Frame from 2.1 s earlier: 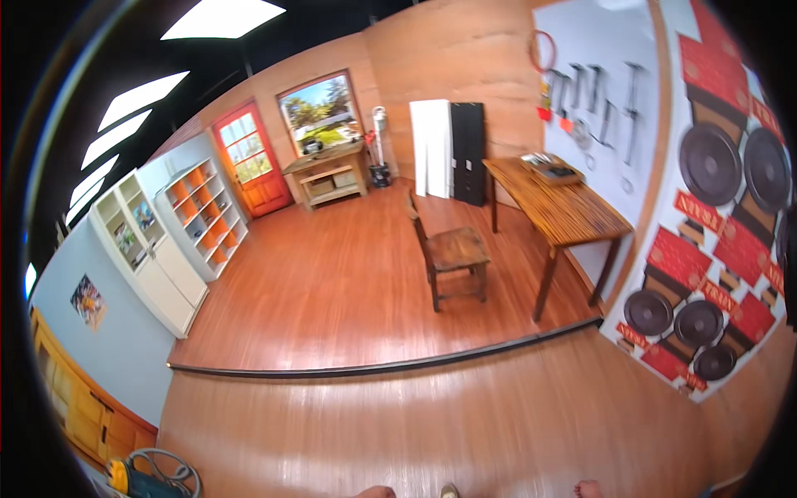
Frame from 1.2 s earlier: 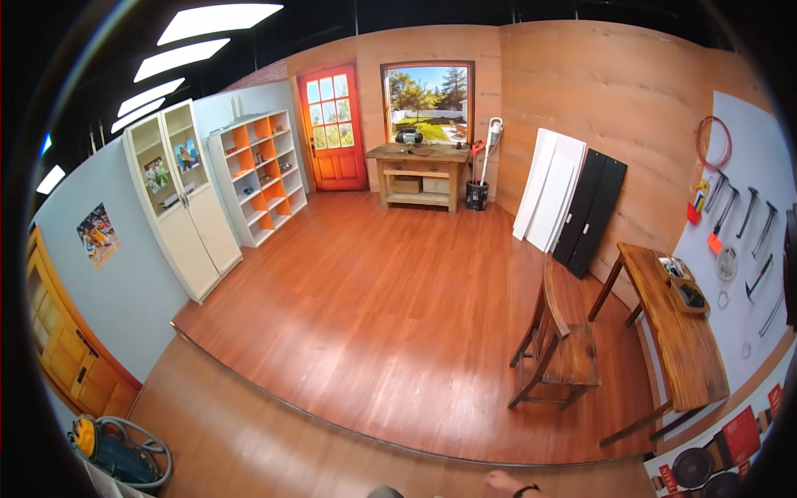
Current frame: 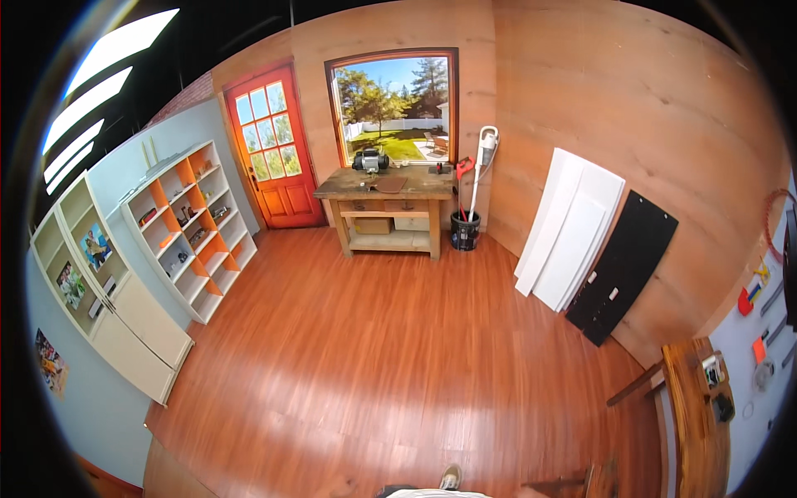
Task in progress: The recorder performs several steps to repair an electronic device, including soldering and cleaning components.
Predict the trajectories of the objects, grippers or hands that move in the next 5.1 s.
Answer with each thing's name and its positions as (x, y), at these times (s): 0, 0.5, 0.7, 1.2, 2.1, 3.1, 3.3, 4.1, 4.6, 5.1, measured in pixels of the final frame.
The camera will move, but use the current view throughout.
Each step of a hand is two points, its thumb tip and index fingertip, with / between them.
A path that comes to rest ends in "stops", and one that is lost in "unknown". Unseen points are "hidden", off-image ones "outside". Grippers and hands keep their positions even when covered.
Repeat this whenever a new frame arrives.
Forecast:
brown cloth: (390, 184) (390, 184) (390, 184) (390, 184) (384, 171) (386, 150) (386, 149) (385, 137) stops
left hand: (356, 483)/(358, 483) (352, 447)/(357, 451) (353, 385)/(356, 390) (354, 289)/(355, 294) (389, 183)/(390, 180) (361, 158)/(362, 157) (358, 155)/(360, 154) (357, 145)/(358, 146) (359, 135)/(359, 139) (355, 136)/(355, 139)
right hand: (514, 491)/(514, 496) (468, 355)/(469, 362) (492, 351)/(492, 356) (469, 298)/(468, 302) (456, 222)/(453, 224) (413, 148)/(414, 151) (399, 142)/(399, 144) (396, 139)/(396, 139) (379, 126)/(380, 127) (371, 125)/(372, 125)

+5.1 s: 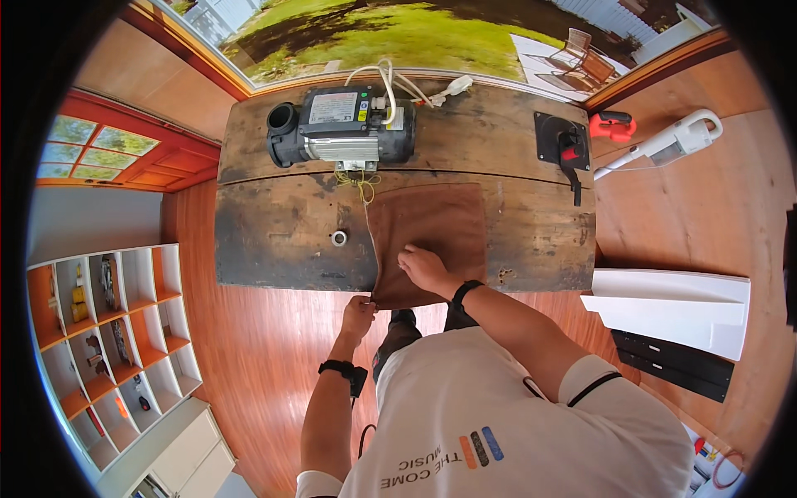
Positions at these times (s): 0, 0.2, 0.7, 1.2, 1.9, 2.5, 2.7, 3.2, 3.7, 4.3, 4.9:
small white scrap: (414, 249) (420, 246) hidden hidden hidden hidden hidden hidden (491, 205) stops
left hand: (372, 303)/(371, 301) (371, 304)/(370, 301) (365, 300)/(364, 294) (366, 297)/(362, 293) stops
right hand: (404, 266)/(405, 264) (417, 249)/(419, 249) (510, 200)/(509, 198) (501, 207)/(509, 203) (509, 199)/(511, 199) (508, 203)/(509, 199) (508, 199)/(511, 197) (508, 200)/(511, 197) (512, 197)/(514, 197) (517, 189)/(515, 180) (513, 192)/(519, 188)

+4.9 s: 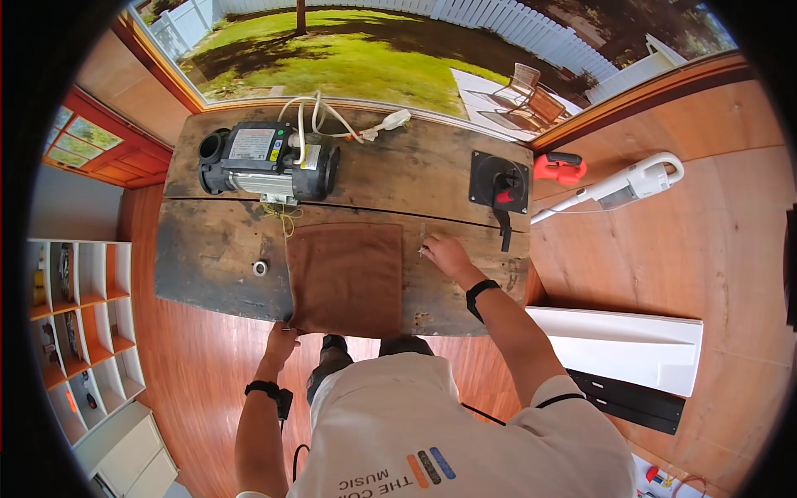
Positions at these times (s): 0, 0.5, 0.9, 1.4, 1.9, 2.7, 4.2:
small white scrap: (422, 251) (429, 242) (435, 235) hidden hidden (433, 240) (406, 281)
right hand: (424, 251)/(430, 247) (446, 201)/(448, 200) (433, 236)/(432, 233) (423, 246)/(426, 243) (460, 175)/(462, 175) (434, 240)/(430, 247) (410, 278)/(405, 281)

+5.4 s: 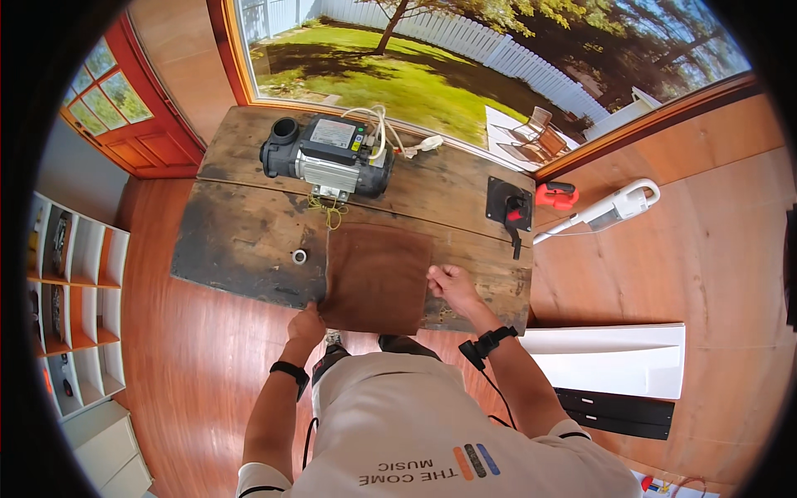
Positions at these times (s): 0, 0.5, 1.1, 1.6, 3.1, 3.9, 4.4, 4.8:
right hand: (432, 268)/(427, 276) (449, 255)/(442, 251) (452, 238)/(447, 232) stops

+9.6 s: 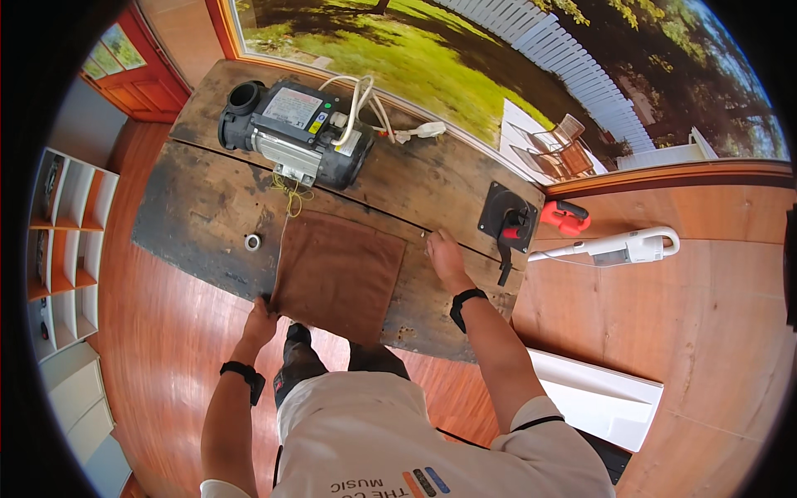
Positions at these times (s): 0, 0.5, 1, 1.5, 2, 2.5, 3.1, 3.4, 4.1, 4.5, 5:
right hand: (430, 243)/(433, 243) (433, 241)/(433, 235) (435, 245)/(436, 244) (432, 243)/(432, 239) (432, 243)/(433, 239) (432, 248)/(436, 244) (432, 249)/(431, 243) (430, 247)/(432, 242) (435, 260)/(438, 258) (434, 252)/(434, 247) (433, 251)/(435, 248)

